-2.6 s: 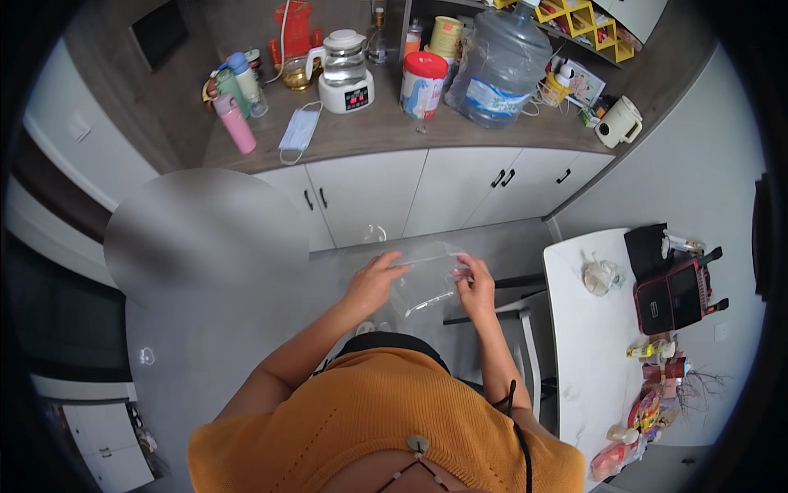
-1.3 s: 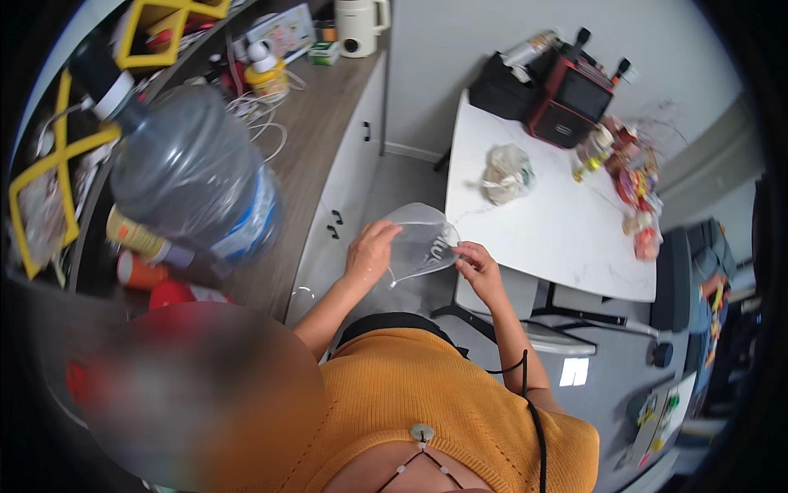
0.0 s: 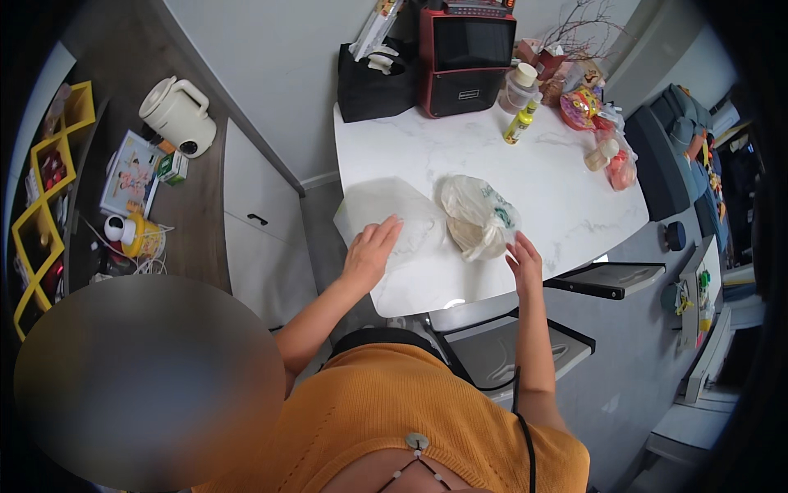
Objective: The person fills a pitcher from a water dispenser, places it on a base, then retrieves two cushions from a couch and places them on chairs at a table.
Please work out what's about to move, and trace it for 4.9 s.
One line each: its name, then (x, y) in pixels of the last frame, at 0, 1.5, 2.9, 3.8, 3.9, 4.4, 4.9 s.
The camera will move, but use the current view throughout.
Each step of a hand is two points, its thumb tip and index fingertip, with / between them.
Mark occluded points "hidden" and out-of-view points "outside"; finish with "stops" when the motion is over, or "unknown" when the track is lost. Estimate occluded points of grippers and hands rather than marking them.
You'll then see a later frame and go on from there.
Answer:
clear plastic zip bag: (388, 222) (407, 220) stops
grey dining chair with black frame: (499, 345) (499, 345) (503, 333) (509, 359) (507, 364) (523, 372) (533, 389)
left hand: (381, 248)/(398, 224) (391, 301)/(400, 288) (503, 381)/(509, 359) (497, 407)/(505, 390) (497, 413)/(504, 397) (499, 413)/(505, 396) (520, 414)/(524, 398)
right hand: (516, 244)/(516, 234) (500, 362)/(509, 348) (563, 339)/(550, 340) (541, 372)/(541, 367) (541, 378)/(542, 373) (544, 379)/(540, 376) (577, 410)/(575, 404)

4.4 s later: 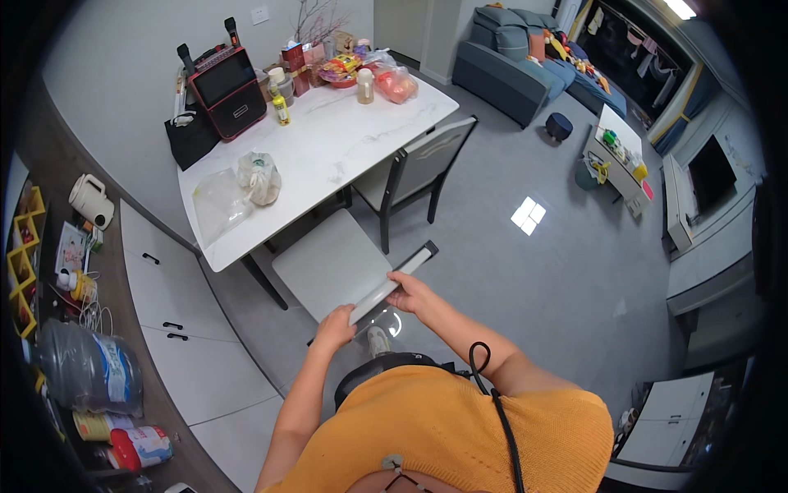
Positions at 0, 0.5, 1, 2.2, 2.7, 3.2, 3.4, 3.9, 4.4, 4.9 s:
left hand: (353, 326)/(352, 306) (367, 312)/(359, 294) (462, 244)/(460, 237) (532, 114)/(531, 116) (537, 88)/(535, 90) (558, 81)/(557, 82) (560, 84)/(559, 86) (555, 86)/(554, 87) (543, 82)/(541, 84) (540, 95)/(536, 99)
right hand: (386, 274)/(385, 275) (464, 291)/(459, 288) (509, 242)/(503, 237) (568, 146)/(565, 147) (566, 100)/(563, 100) (584, 103)/(581, 103) (588, 101)/(585, 101) (585, 88)/(582, 89) (580, 74)/(578, 75) (559, 65)/(558, 67)

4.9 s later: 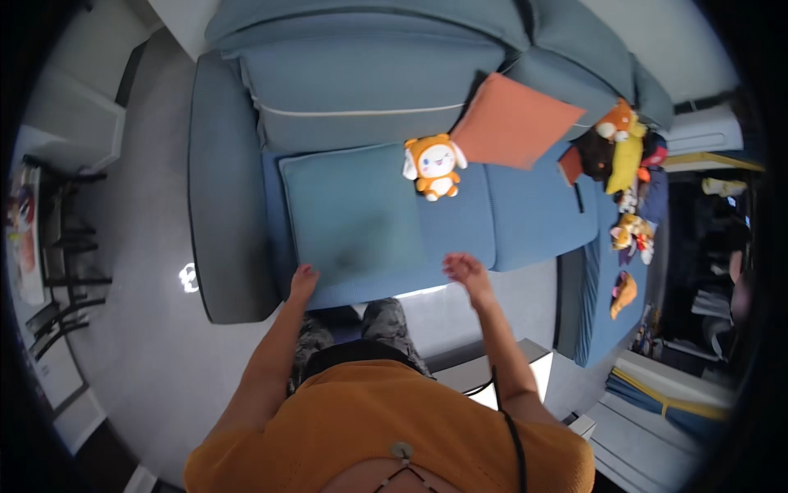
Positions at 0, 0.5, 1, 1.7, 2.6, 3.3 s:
teal cushion: (351, 212) (354, 208) (401, 152) (170, 492) hidden (126, 474)
orange cushion: (515, 122) (515, 122) (519, 117) (509, 180) (86, 321) (93, 351)
left hand: (318, 272)/(310, 267) (289, 270)/(300, 274) (325, 199)/(301, 200) (182, 440)/(146, 432) outside (163, 490)/outside
right hand: (453, 260)/(446, 258) (480, 234)/(475, 233) (483, 87)/(486, 66) (507, 152)/(515, 148) (56, 321)/(46, 308) (80, 354)/(75, 345)

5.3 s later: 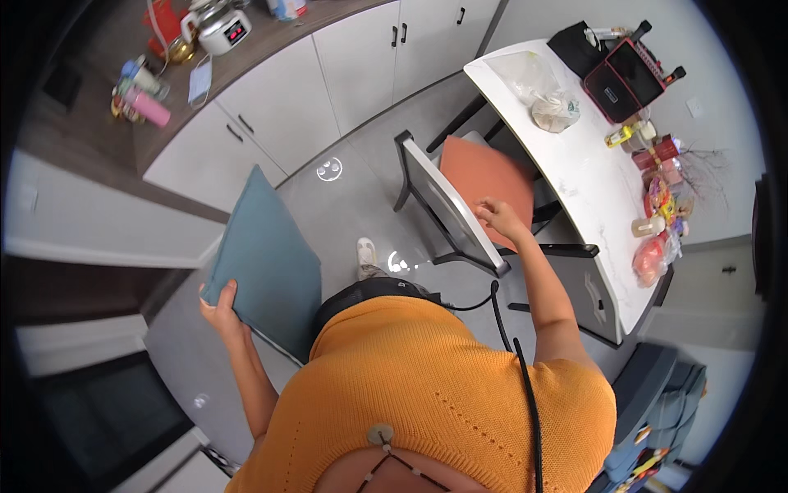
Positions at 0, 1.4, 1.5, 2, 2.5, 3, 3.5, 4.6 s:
grey dining chair with black frame: (458, 207) (414, 224) (413, 224) (409, 231) stops
teal cushion: (268, 265) (293, 67) (300, 66) (370, 65) (439, 79) (460, 85) (458, 79) (449, 136)
orange cushion: (490, 185) (490, 185) (490, 185) (490, 185) (464, 217) (456, 230) (456, 228) (478, 203)
left hand: (230, 282)/(220, 278) (279, 65)/(274, 61) (285, 64)/(280, 60) (350, 57)/(343, 49) (412, 57)/(407, 43) (430, 48)/(431, 33) (435, 42)/(438, 29) (500, 198)/(505, 203)
right hand: (475, 211)/(477, 205) (419, 244)/(415, 252) (418, 244)/(415, 253) (443, 208)/(440, 213) (436, 237)/(438, 246) (404, 234)/(396, 234) (388, 217)/(387, 211) (389, 177)/(390, 182)

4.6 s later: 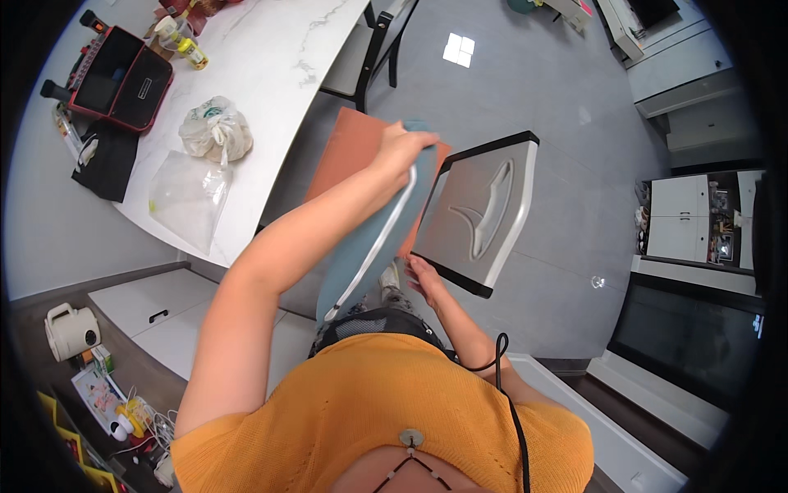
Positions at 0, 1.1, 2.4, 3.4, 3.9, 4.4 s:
teal cushion: (376, 228) (491, 135) (491, 135) (491, 135) hidden hidden
left hand: (432, 136)/(426, 128) (413, 248)/(417, 234) (243, 257)/(236, 242) (237, 250)/(232, 237) (238, 251)/(233, 243) (234, 254)/(229, 245)
right hand: (410, 259)/(405, 256) (485, 227)/(482, 234) (297, 168)/(293, 133) (296, 178)/(299, 140) (303, 165)/(303, 148) (317, 145)/(304, 148)

